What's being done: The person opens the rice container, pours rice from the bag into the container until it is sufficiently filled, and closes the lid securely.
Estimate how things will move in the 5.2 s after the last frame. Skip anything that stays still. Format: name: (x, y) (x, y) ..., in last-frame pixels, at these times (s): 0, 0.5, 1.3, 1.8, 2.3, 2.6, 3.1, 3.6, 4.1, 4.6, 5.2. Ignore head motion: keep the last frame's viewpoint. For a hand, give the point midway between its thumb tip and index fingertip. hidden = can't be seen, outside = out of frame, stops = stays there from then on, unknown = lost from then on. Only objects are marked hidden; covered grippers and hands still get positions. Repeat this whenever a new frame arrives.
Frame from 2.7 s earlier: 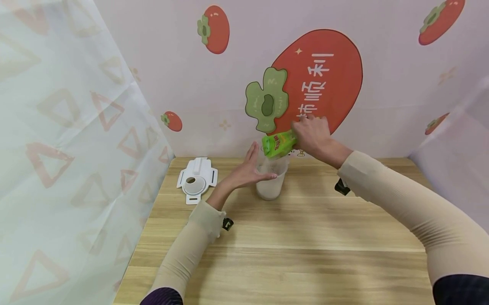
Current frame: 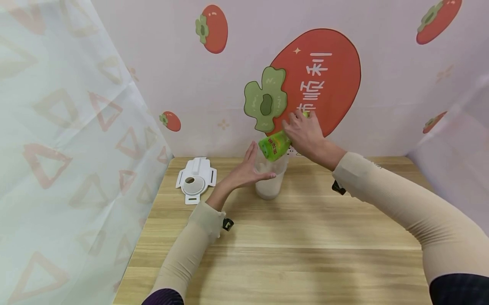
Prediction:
green rice bag: (281, 141) (281, 141) (280, 138) (278, 137) (278, 138) (278, 137) (278, 137) (279, 137) (284, 137) (288, 136) (290, 137)
right hand: (289, 130) (289, 135) (289, 129) (290, 127) (290, 126) (290, 126) (291, 126) (291, 127) (295, 134) (297, 137) (299, 140)

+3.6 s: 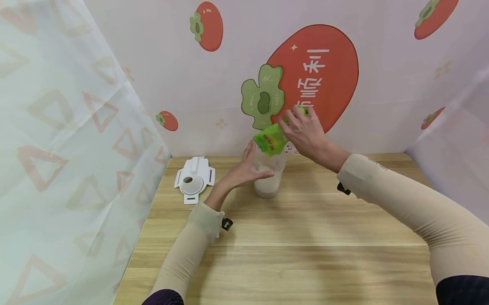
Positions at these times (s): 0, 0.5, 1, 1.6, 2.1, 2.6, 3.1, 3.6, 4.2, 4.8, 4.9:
green rice bag: (277, 136) (282, 135) (286, 134) (288, 135) (289, 137) (292, 136) (297, 136) (305, 139) (317, 140) (329, 143) (332, 144)
right hand: (289, 126) (293, 132) (295, 135) (297, 138) (298, 139) (300, 138) (305, 138) (312, 141) (323, 144) (338, 148) (340, 149)

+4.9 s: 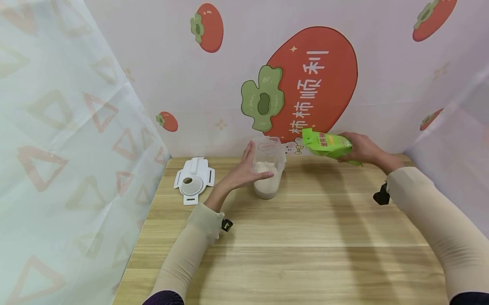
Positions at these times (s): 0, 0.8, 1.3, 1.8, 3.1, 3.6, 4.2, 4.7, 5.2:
green rice bag: (331, 145) (346, 154) (352, 160) (353, 168) (353, 168) (351, 167) (354, 169) stops
right hand: (339, 150) (357, 156) (365, 163) (367, 169) (365, 173) (365, 171) (364, 167) (358, 161) (338, 158)

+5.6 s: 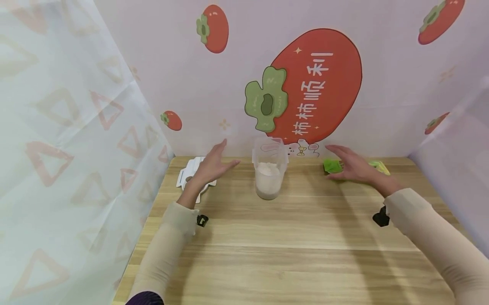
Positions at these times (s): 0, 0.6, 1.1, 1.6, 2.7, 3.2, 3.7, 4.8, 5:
white container lid with measuring cup: (191, 175) (191, 175) (191, 175) (191, 175) (191, 175) (191, 175) (198, 179) stops
left hand: (232, 149) (208, 148) (194, 151) (192, 157) (196, 163) stops
right hand: (328, 163) (311, 167) (302, 171) (295, 172) (283, 172) (279, 171) (277, 170) stops

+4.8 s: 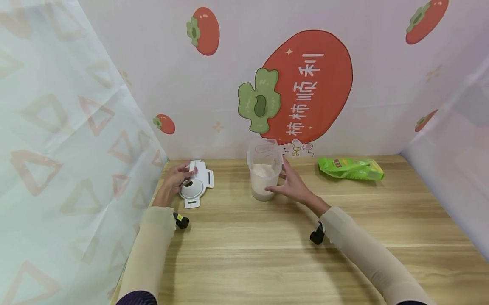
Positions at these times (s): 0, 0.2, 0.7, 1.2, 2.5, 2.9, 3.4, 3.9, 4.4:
white container lid with measuring cup: (194, 183) (195, 183) (202, 177) (208, 170) (233, 153) (245, 153) (258, 152) (265, 154) (268, 156)
left hand: (192, 167) (191, 166) (197, 160) (202, 152) (226, 135) (238, 133) (252, 133) (261, 135) (266, 138)

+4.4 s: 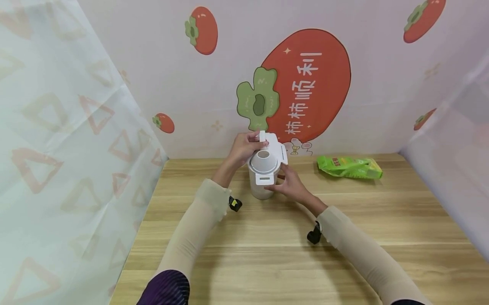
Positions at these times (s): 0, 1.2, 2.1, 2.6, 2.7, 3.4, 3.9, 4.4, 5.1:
left hand: (264, 137) (255, 132) (249, 150) stops
right hand: (267, 173) (286, 166) (282, 154) (278, 155) stops

